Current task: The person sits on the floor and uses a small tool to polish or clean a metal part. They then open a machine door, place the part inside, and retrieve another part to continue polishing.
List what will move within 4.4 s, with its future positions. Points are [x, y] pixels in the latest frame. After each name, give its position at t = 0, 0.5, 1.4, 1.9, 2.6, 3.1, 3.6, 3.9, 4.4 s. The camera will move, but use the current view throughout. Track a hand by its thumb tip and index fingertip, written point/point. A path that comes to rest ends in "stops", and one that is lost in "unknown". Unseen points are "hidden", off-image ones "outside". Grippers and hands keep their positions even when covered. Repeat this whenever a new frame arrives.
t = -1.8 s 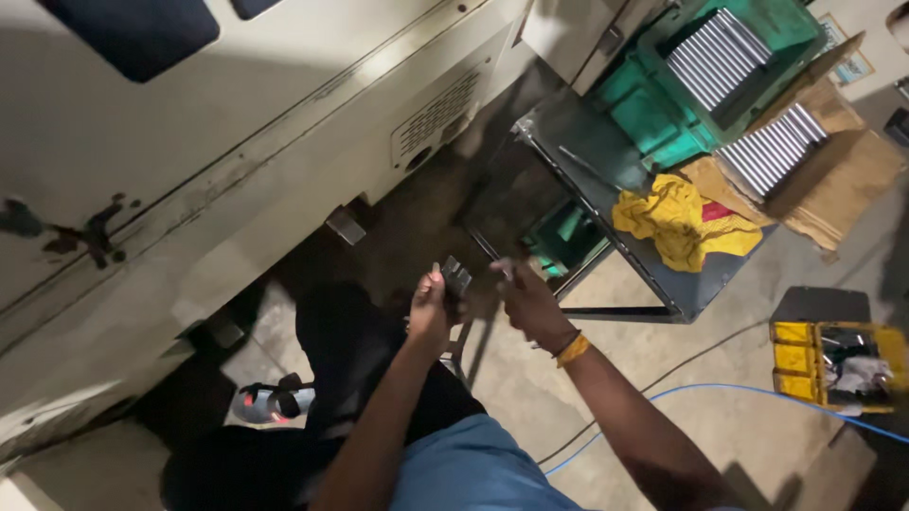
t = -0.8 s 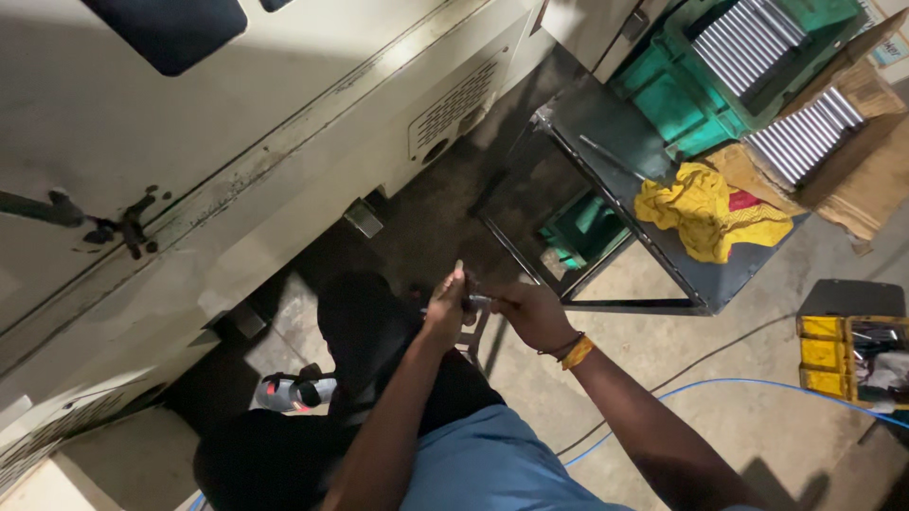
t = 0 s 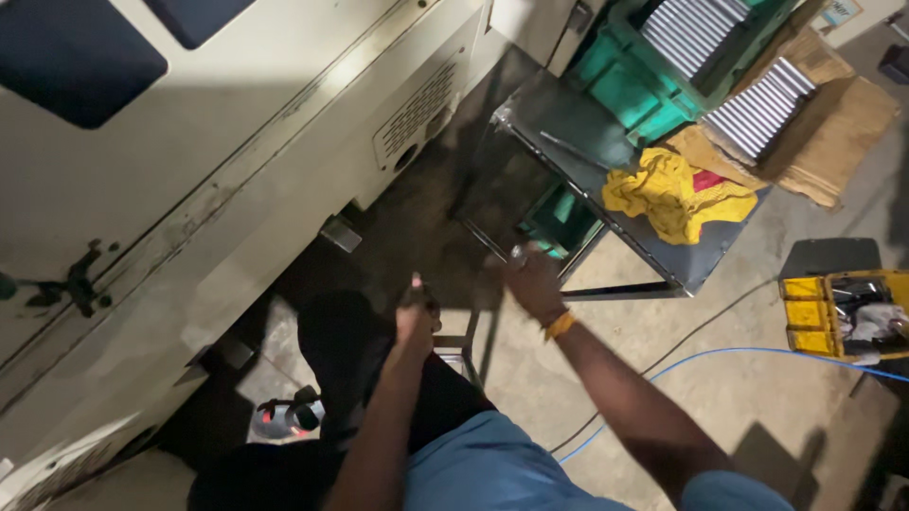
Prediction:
dark metal snap gauge: [423, 298] [435, 297] [434, 300] [441, 305] [436, 303] [481, 251] [591, 116] stops
shiny steel rod: [517, 258] [553, 149] [494, 297] [471, 310] [481, 301] [527, 247] [570, 197] [607, 118] outside
shiny steel rod: [571, 149] [539, 209] [484, 316] [450, 314] [448, 312] [517, 252] [579, 198] [620, 120] outside
left hand: [418, 280]/[432, 293] [426, 274]/[438, 281] [421, 274]/[435, 288] [436, 280]/[447, 290] [427, 277]/[439, 290] [436, 277]/[456, 285] [442, 286]/[455, 291] [442, 288]/[453, 296] [438, 285]/[447, 298]
right hand: [490, 261]/[511, 270] [557, 162]/[564, 155] [475, 295]/[469, 293] [454, 322]/[464, 311] [449, 313]/[458, 313] [499, 261]/[489, 246] [578, 157]/[581, 162] [614, 108]/[612, 95] outside

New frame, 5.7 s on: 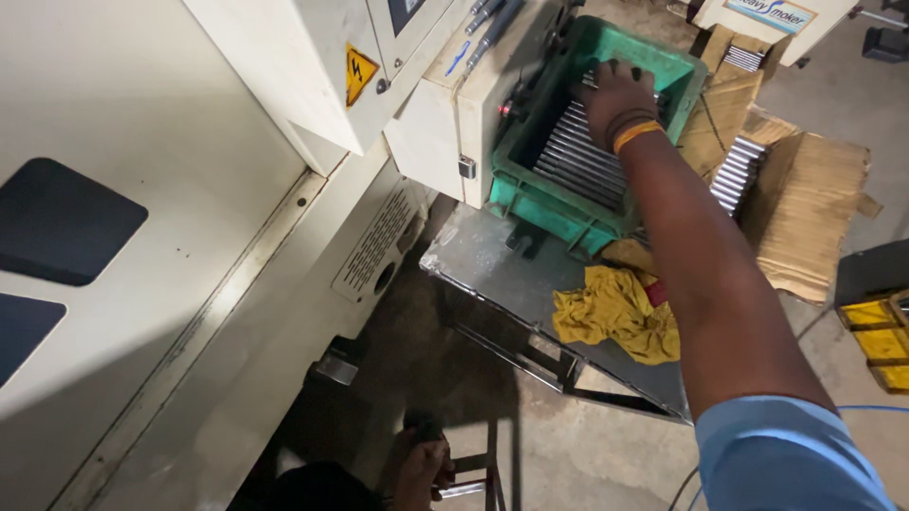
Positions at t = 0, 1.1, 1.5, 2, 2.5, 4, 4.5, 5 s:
left hand: [441, 443]/[447, 447] [460, 431]/[465, 436] [452, 423]/[457, 428] [446, 424]/[454, 428] [424, 419]/[440, 419] outside outside outside
right hand: [592, 103]/[575, 87] [712, 160]/[732, 121] [703, 155]/[718, 127] [692, 199]/[700, 173] [671, 201]/[676, 193] outside outside outside

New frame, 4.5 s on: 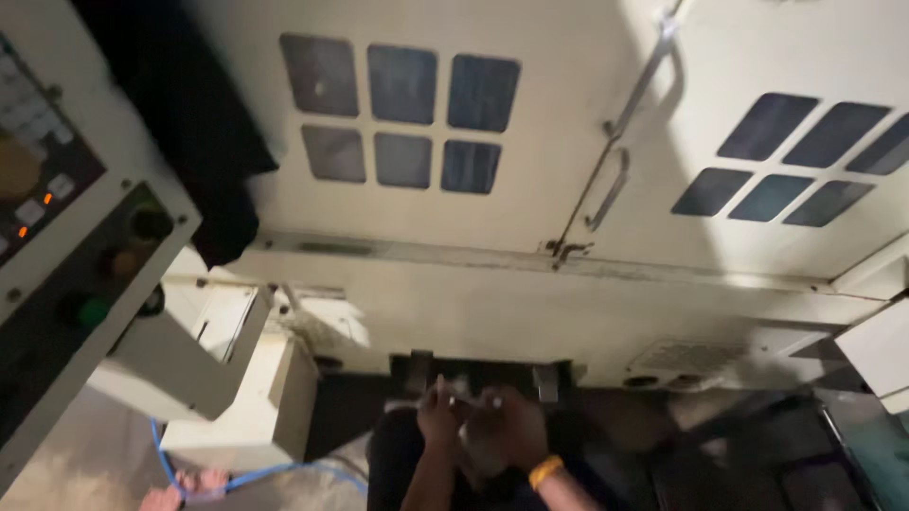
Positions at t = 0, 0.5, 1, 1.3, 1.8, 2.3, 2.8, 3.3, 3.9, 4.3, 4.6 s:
steel rod: [462, 399] [468, 413] [478, 431] [475, 435] [479, 438] [490, 429] [483, 431] [482, 434] [482, 436] [486, 433] [483, 429]
steel rod: [494, 405] [508, 415] [514, 416] [508, 419] [514, 418] [522, 414] [523, 411] [525, 419] [523, 416] stops
left hand: [442, 369]/[450, 381] [452, 390]/[460, 400] [462, 399]/[467, 404] [458, 401]/[464, 405] [468, 403]/[474, 409] [472, 391]/[473, 404] [463, 396]/[469, 404] [458, 405]/[456, 403] [461, 399]/[461, 409] [465, 393]/[457, 403] [463, 392]/[457, 400]
right hand: [486, 410]/[486, 389] [516, 403]/[510, 405] [522, 404]/[517, 413] [516, 404]/[510, 412] [519, 403]/[510, 410] [531, 400]/[526, 404] [532, 398]/[527, 405] [520, 401]/[518, 396] [519, 402]/[522, 383] [521, 415]/[514, 393] [512, 421]/[512, 393]

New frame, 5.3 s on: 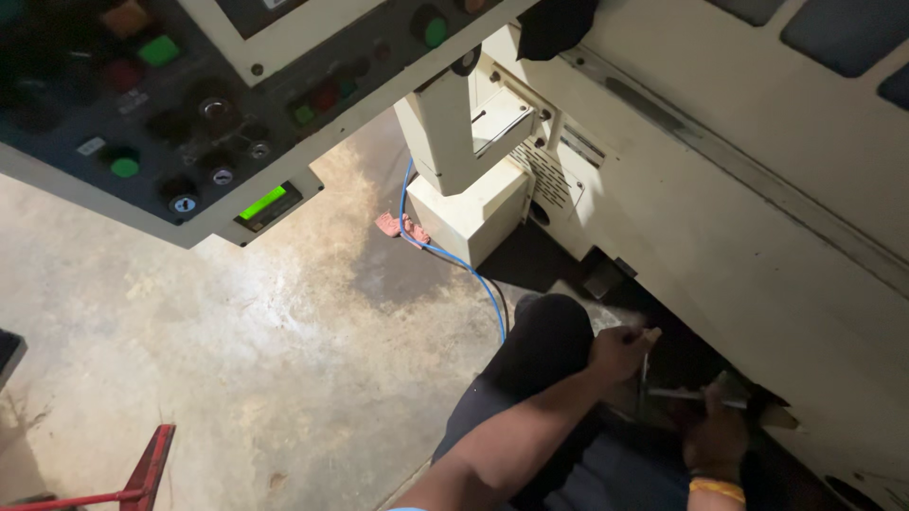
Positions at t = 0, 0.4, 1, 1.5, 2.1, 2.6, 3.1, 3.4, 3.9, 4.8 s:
steel rod: [643, 375] [644, 367] [642, 372] [640, 376] [638, 377] [628, 395] stops
steel rod: [696, 396] [696, 396] [695, 396] [692, 396] [694, 402] [680, 408] [680, 407] [678, 408] [676, 413] [659, 408]
left hand: [656, 334]/[641, 350] [656, 330]/[638, 336] [654, 331]/[639, 344] [653, 331]/[637, 345] [648, 341]/[641, 349] [644, 351]/[632, 356] [651, 351]/[638, 365] [651, 352]/[639, 361] [652, 354]/[642, 357] [641, 350]/[638, 356]
right hand: [673, 397]/[708, 377] [683, 396]/[702, 378] [692, 399]/[702, 386] [674, 400]/[702, 383] [693, 408]/[696, 382] [697, 399]/[692, 395] [702, 400]/[692, 400] [696, 402]/[688, 401] [701, 409]/[691, 402] [663, 402]/[663, 403]

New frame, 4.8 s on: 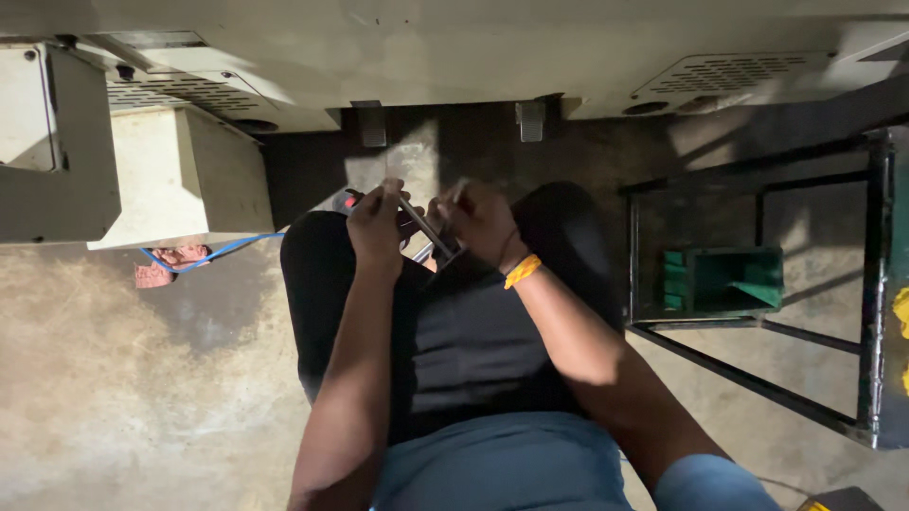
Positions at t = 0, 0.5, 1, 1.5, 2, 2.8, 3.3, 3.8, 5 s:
steel rod: [423, 226] [432, 229] [432, 216] [425, 195] [409, 204] [409, 215] [413, 212] [398, 211] [395, 212]
steel rod: [449, 213] [453, 208] [466, 206] [460, 211] [457, 216] [453, 212] [429, 239] [422, 254] [420, 264]
left hand: [393, 184]/[401, 186] [412, 183]/[415, 191] [407, 171]/[414, 177] [407, 157]/[424, 157] [398, 164]/[420, 161] [406, 169]/[428, 172] [407, 167]/[431, 160] [390, 167]/[416, 168] [388, 165]/[412, 170]
right hand: [446, 206]/[448, 205] [443, 210]/[454, 207] [464, 193]/[469, 200] [470, 188]/[466, 191] [473, 198]/[466, 200] [458, 220]/[456, 212] [433, 248]/[426, 243] [424, 264]/[421, 256] [419, 266]/[418, 253]

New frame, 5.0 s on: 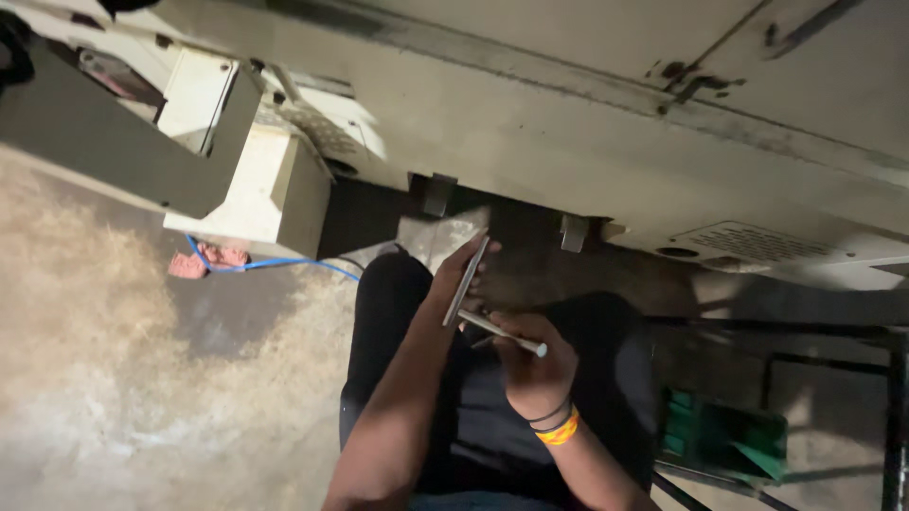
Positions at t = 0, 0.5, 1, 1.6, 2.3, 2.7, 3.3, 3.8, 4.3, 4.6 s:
steel rod: [466, 281] [465, 277] [477, 279] [478, 276] [475, 280] [474, 282] [480, 284] [494, 295] [513, 292] [502, 288]
steel rod: [501, 332] [490, 322] [510, 322] [505, 323] [509, 326] [527, 341] [517, 351] [538, 325] [562, 293] [536, 300]
left hand: [474, 240]/[492, 249] [472, 234]/[489, 243] [484, 239]/[504, 245] [487, 235]/[508, 242] [490, 239]/[509, 253] [487, 240]/[507, 254] [493, 236]/[513, 254] [503, 246]/[522, 260] [517, 247]/[532, 261] [504, 245]/[516, 256]
right hand: [500, 334]/[504, 322] [475, 326]/[480, 313] [483, 316]/[489, 308] [477, 321]/[478, 310] [483, 322]/[487, 311] [498, 332]/[508, 324] [483, 335]/[492, 327] [501, 312]/[510, 307] [537, 297]/[545, 284] [524, 306]/[522, 307]

